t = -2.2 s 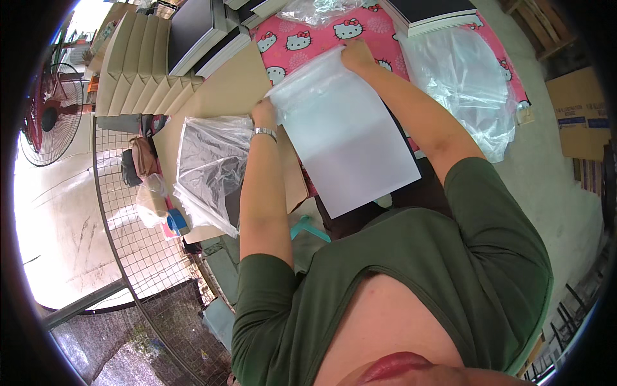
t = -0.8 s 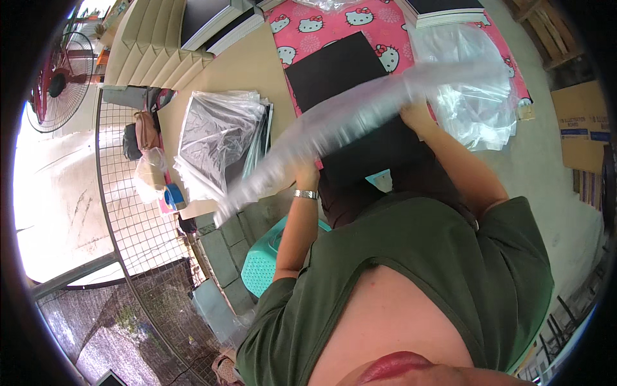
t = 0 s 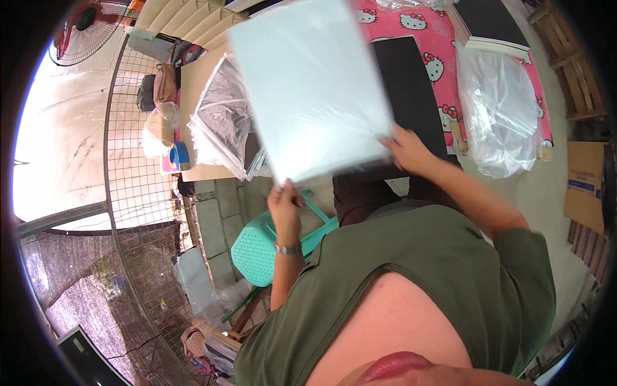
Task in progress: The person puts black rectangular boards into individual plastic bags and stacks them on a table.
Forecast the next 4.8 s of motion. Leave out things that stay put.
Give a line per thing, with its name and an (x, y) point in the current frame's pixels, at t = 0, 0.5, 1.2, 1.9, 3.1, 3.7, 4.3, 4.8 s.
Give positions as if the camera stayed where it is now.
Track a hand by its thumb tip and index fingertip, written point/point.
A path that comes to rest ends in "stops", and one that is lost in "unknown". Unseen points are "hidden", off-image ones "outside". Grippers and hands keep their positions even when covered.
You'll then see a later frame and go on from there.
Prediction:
white-faced board: (310, 87) (238, 111) (248, 109) stops
bunch of clear plastic bags: (496, 111) (496, 111) (496, 110) (502, 99) (398, 141) (398, 130) (356, 163) (374, 141)
clear plastic bag: (310, 87) (238, 111) (248, 109) stops
clear plastic bag: hidden hidden hidden hidden hidden hidden (362, 127) (385, 97)
left hand: (287, 180)/(293, 190) (240, 165)/(249, 173) (385, 139)/(381, 150) (488, 89)/(478, 84) (360, 92)/(354, 81) (358, 93)/(351, 88) (250, 124)/(286, 105) (304, 126)/(309, 110)
right hand: (383, 139)/(383, 136) (286, 101)/(287, 89) (462, 147)/(472, 143) (503, 103)/(508, 96) (392, 67)/(396, 75) (401, 41)/(400, 52) (419, 130)/(417, 134) (445, 59)/(431, 50)

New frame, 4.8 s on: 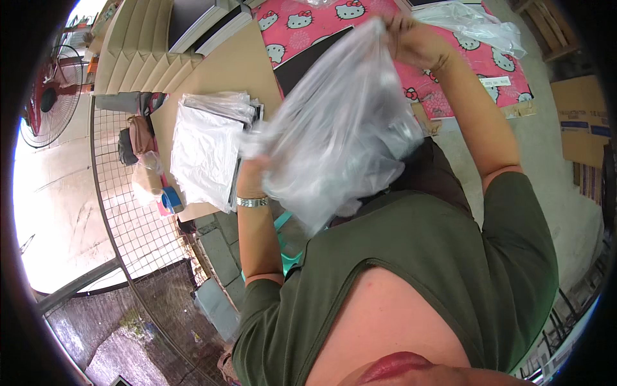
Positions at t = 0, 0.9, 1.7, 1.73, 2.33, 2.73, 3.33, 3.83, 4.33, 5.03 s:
black board: (304, 69) (353, 100) (286, 43) (298, 37) (315, 102) (344, 143) (207, 149) stops
bunch of clear plastic bags: (333, 150) (309, 137) (280, 159) (293, 148) (329, 205) (340, 213) (281, 209) (276, 176) (295, 167) (318, 195)
clear plastic bag: (328, 106) (307, 46) (270, 36) (288, 29) (316, 101) (344, 143) (207, 149) stops
left hand: (265, 150)/(270, 131) (259, 60)/(260, 64) (228, 104)/(235, 99) (242, 100)/(250, 95) (285, 172)/(302, 175) (314, 222)/(317, 229) (217, 200)/(221, 199) (255, 169)/(246, 152) (277, 144)/(264, 135) (237, 198)/(253, 191)
right hand: (381, 47)/(364, 43) (352, 16)/(354, 17) outside (378, 7)/(369, 4) (403, 123)/(402, 127) (412, 170)/(407, 167) (238, 129)/(245, 118) (272, 141)/(260, 122) (296, 120)/(296, 117) (361, 121)/(359, 127)

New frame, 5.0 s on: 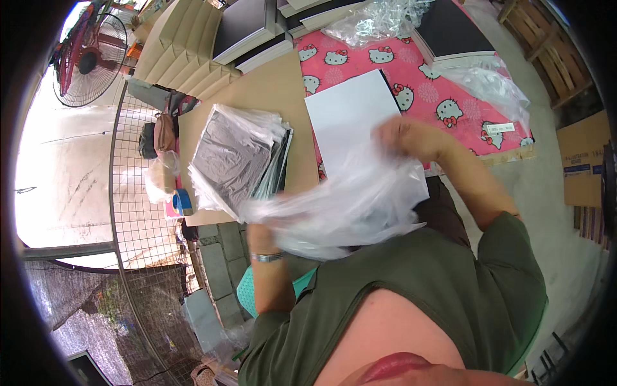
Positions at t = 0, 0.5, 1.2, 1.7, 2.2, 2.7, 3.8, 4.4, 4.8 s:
white-faced board: (359, 125) (359, 125) (369, 148) (344, 105) (368, 137) (402, 222) (234, 158) stops
bunch of clear plastic bags: (337, 212) (342, 221) (312, 175) (275, 150) (321, 229) (314, 196) (283, 242) (338, 195) (350, 193)
clear plastic bag: (342, 193) (332, 190) (348, 95) (317, 51) (369, 137) (402, 221) (234, 158) stops
left hand: (257, 208)/(272, 204) (248, 192)/(269, 181) (306, 101)/(305, 104) (242, 75)/(246, 78) (292, 166)/(292, 156) (332, 188)/(322, 170) (227, 210)/(225, 211) (311, 169)/(310, 156) (323, 163)/(309, 159)
right hand: (386, 148)/(383, 153) (391, 165)/(391, 165) (382, 74)/(381, 66) (376, 15)/(369, 12) (442, 108)/(433, 102) (431, 147)/(423, 136) (264, 153)/(266, 138) (336, 156)/(326, 147) (345, 152)/(347, 150)

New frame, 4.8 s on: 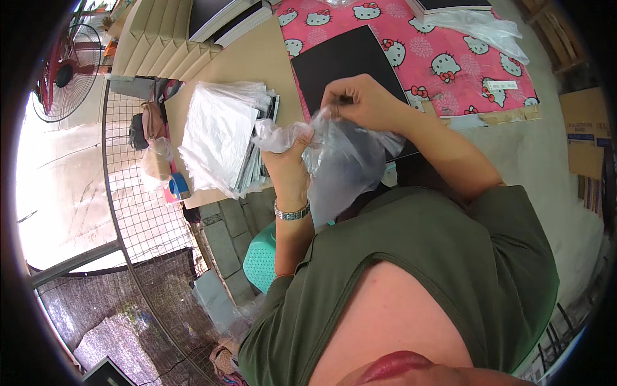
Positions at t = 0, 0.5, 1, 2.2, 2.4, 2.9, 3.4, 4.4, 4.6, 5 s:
black board: (347, 72) (347, 72) (347, 72) (355, 113) (359, 113) (354, 110) (318, 67) (290, 51) (319, 83) (299, 61)
bunch of clear plastic bags: (339, 159) (319, 177) (347, 175) (303, 153) (307, 149) (315, 151) (236, 161) (309, 156) (337, 168) (311, 163)
clear plastic bag: hidden (314, 151) (358, 134) (328, 61) (335, 60) (324, 58) (298, 36) (285, 44) (314, 73) (299, 61)
left hand: (307, 130)/(291, 127) (264, 133)/(285, 127) (309, 183)/(308, 167) (288, 66)/(286, 69) (293, 63)/(292, 67) (282, 63)/(286, 66) (170, 94)/(180, 83) (253, 98)/(261, 94) (282, 129)/(292, 126) (238, 114)/(251, 105)
right hand: (329, 115)/(331, 112) (346, 141)/(341, 144) (404, 78)/(385, 72) (366, 33)/(368, 27) (367, 32)/(370, 31) (361, 37)/(363, 38) outside (373, 44)/(363, 37) (384, 77)/(373, 67) (379, 49)/(379, 37)

